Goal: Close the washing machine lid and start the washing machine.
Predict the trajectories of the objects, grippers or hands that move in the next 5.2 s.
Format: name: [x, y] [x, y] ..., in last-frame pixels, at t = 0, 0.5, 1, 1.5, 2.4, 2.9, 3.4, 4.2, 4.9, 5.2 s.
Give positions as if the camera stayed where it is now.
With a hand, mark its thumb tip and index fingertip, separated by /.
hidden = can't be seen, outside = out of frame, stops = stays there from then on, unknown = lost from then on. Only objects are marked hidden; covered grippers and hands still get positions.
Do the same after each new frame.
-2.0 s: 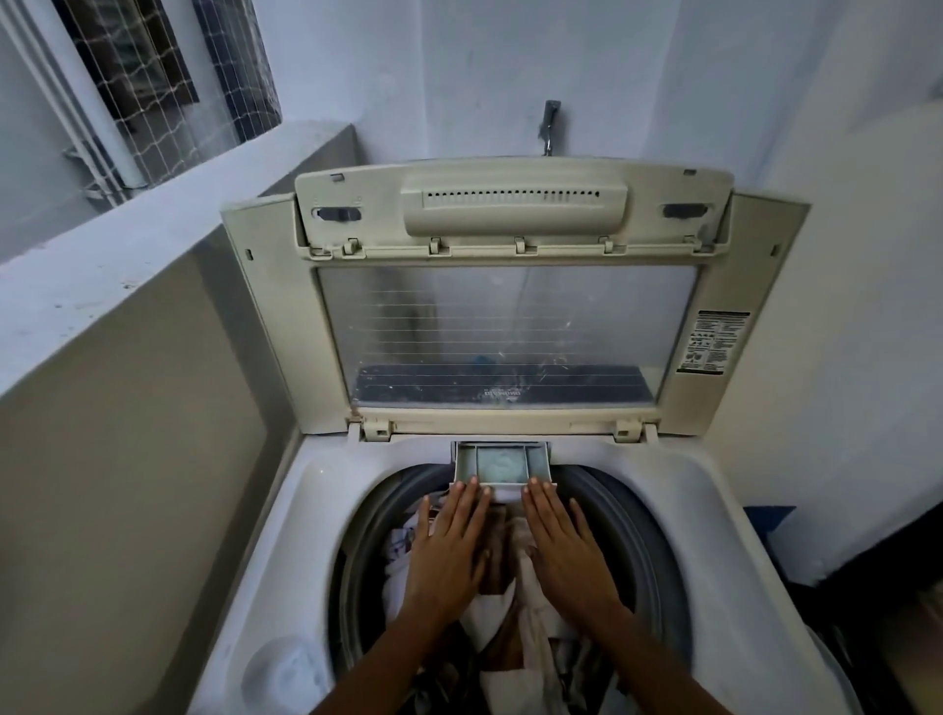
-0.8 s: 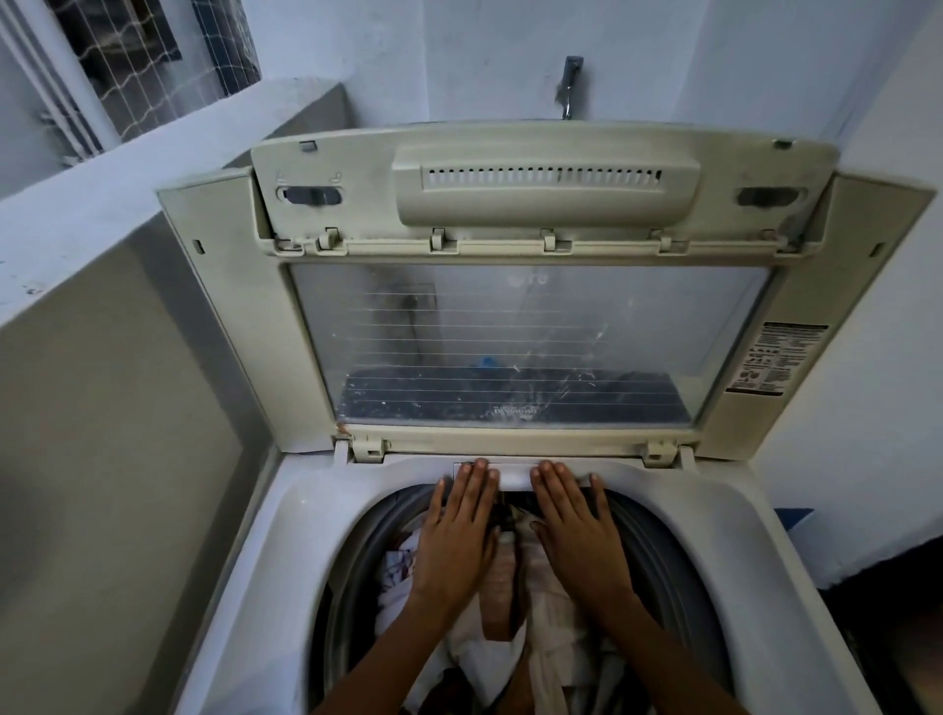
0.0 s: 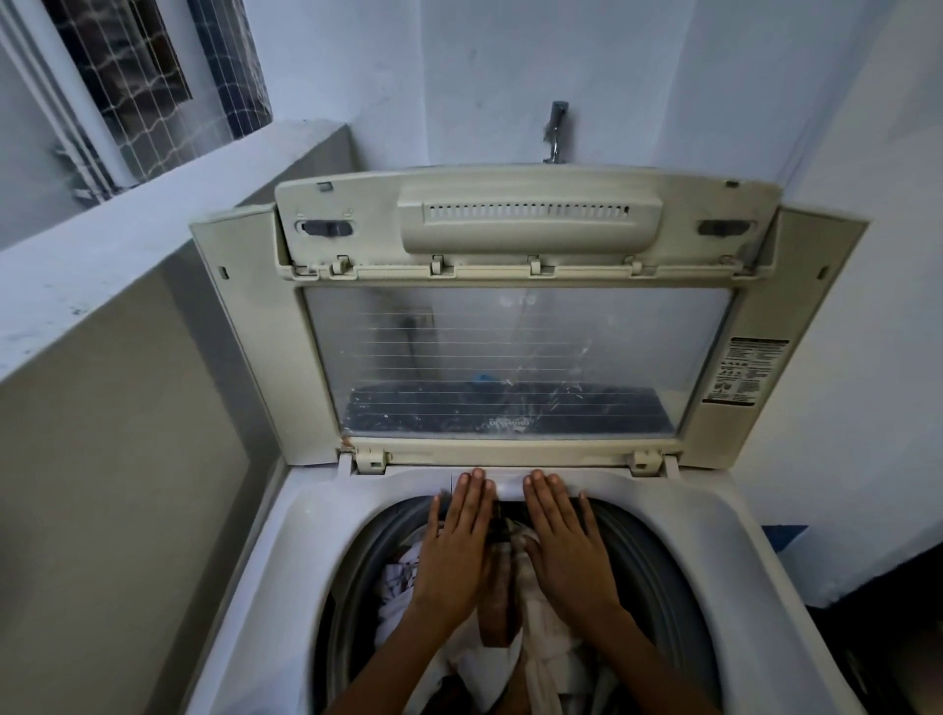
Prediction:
white detergent drawer: [508, 485] [510, 527] [510, 527] [510, 527] [510, 527] [510, 527] hidden hidden hidden hidden
washing machine lid with glass window: [519, 326] [519, 326] [519, 326] [513, 336] [523, 356] [522, 413] [530, 513] [521, 596] stops
left hand: [488, 540]/[483, 477] [499, 475]/[510, 413] [529, 220]/[516, 145] [512, 167]/[511, 150] [537, 190]/[479, 241] [554, 308]/[520, 343] [575, 660]/[567, 558] outside outside outside
right hand: [529, 522]/[535, 474] [544, 479]/[528, 454] [568, 267]/[569, 201] [543, 172]/[538, 152] [550, 185]/[559, 221] [557, 319]/[544, 318] [574, 638]/[555, 565] outside outside outside

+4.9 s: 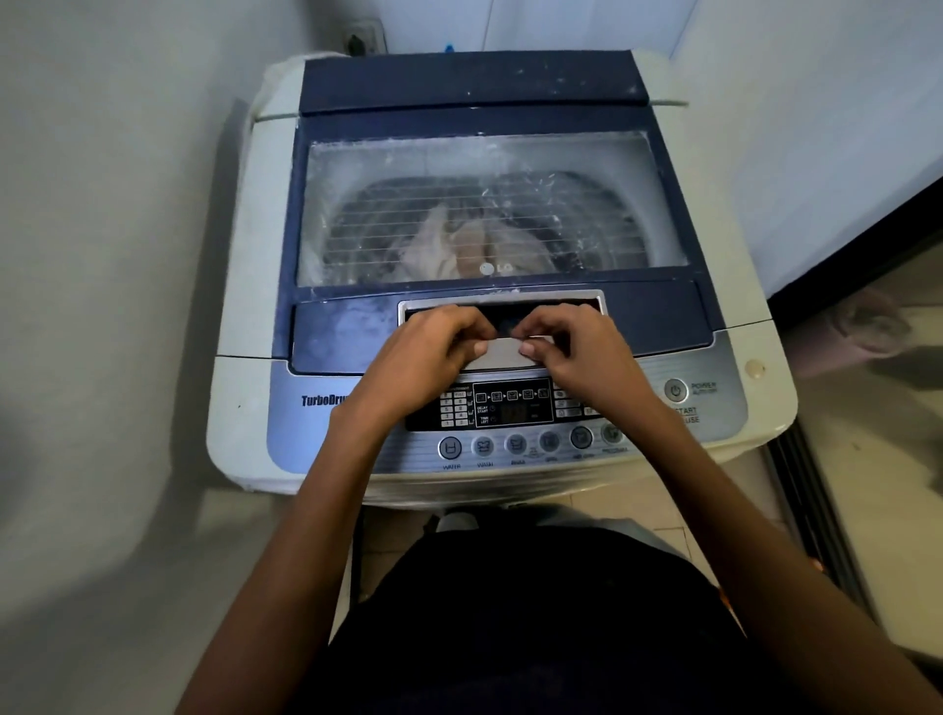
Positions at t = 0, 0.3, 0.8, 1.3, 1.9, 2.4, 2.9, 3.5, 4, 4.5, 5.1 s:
left hand: [483, 342]/[492, 334] [485, 343]/[491, 335] [484, 344]/[491, 333] [544, 358]/[537, 338] [674, 416]/[664, 382] [669, 425]/[674, 376] [681, 403]/[675, 362] [680, 409]/[694, 359] [592, 374]/[607, 351] [503, 313]/[558, 330] [519, 332]/[561, 325]
right hand: [520, 345]/[513, 339] [520, 345]/[515, 340] [522, 343]/[514, 338] [578, 354]/[565, 339] [701, 405]/[682, 380] [693, 424]/[685, 389] [693, 433]/[682, 390] [715, 417]/[682, 384] [635, 392]/[608, 369] [536, 338]/[489, 371] [542, 321]/[490, 359]

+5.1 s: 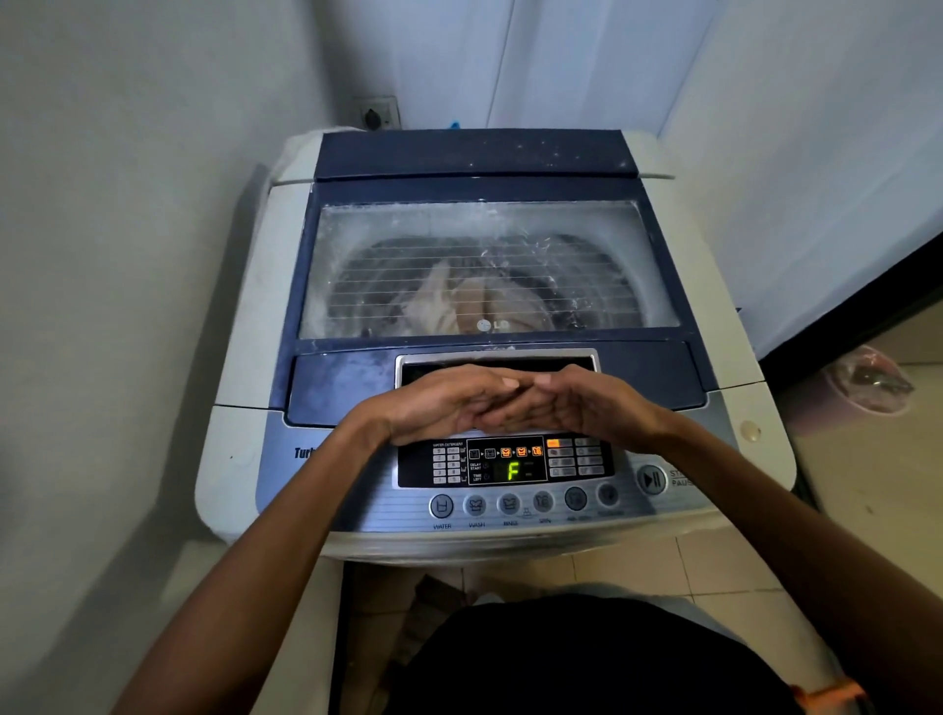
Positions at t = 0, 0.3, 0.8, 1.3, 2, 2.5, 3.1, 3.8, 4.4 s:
left hand: [513, 388]/[555, 383] [513, 386]/[554, 382] [513, 389]/[557, 384] [513, 390]/[555, 382] [514, 390]/[557, 381] [515, 393]/[551, 380] [604, 442]/[620, 390] [662, 555]/[641, 491] [673, 540]/[640, 490]
right hand: [536, 379]/[484, 415] [536, 380]/[484, 410] [536, 378]/[485, 413] [535, 380]/[483, 411] [536, 379]/[483, 408] [528, 376]/[482, 411] [652, 390]/[618, 408] [676, 540]/[664, 477] [675, 539]/[664, 481]

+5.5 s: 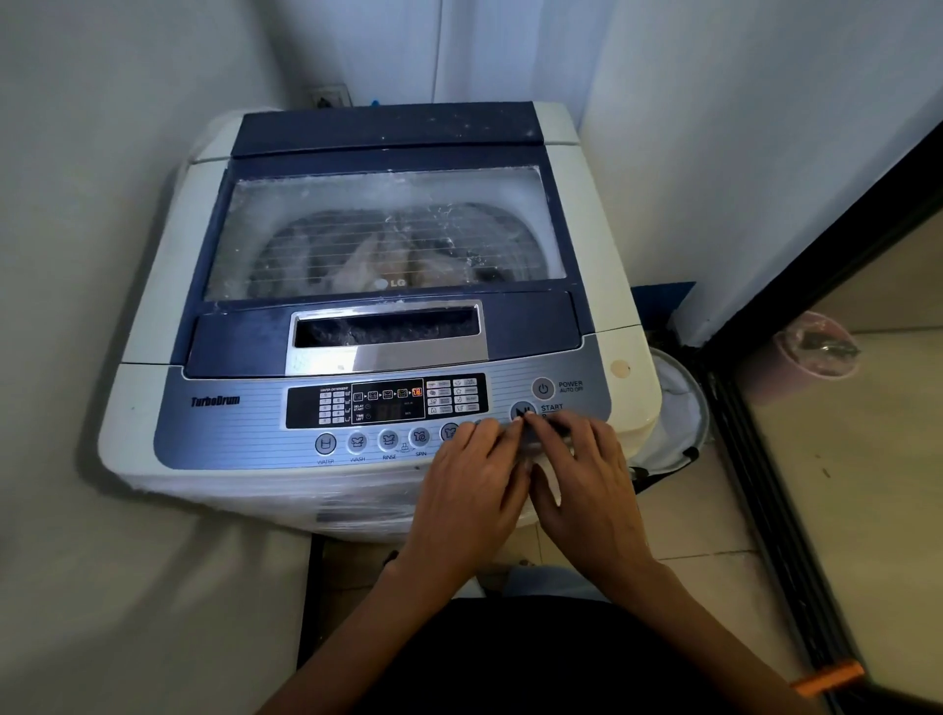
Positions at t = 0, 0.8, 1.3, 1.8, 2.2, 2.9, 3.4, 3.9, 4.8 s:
left hand: [527, 456]/[519, 426] [369, 336]/[425, 346] [378, 317]/[421, 343] [376, 326]/[418, 336] [381, 326]/[420, 334] [377, 323]/[417, 327] [379, 324]/[421, 338] [378, 325]/[419, 332] [396, 321]/[426, 316]
right hand: [534, 466]/[535, 413] [425, 377]/[399, 377] [391, 332]/[367, 362] [401, 330]/[370, 359] [393, 325]/[367, 353] [401, 324]/[367, 352] [387, 313]/[363, 349] [390, 320]/[361, 347] [381, 326]/[357, 329]

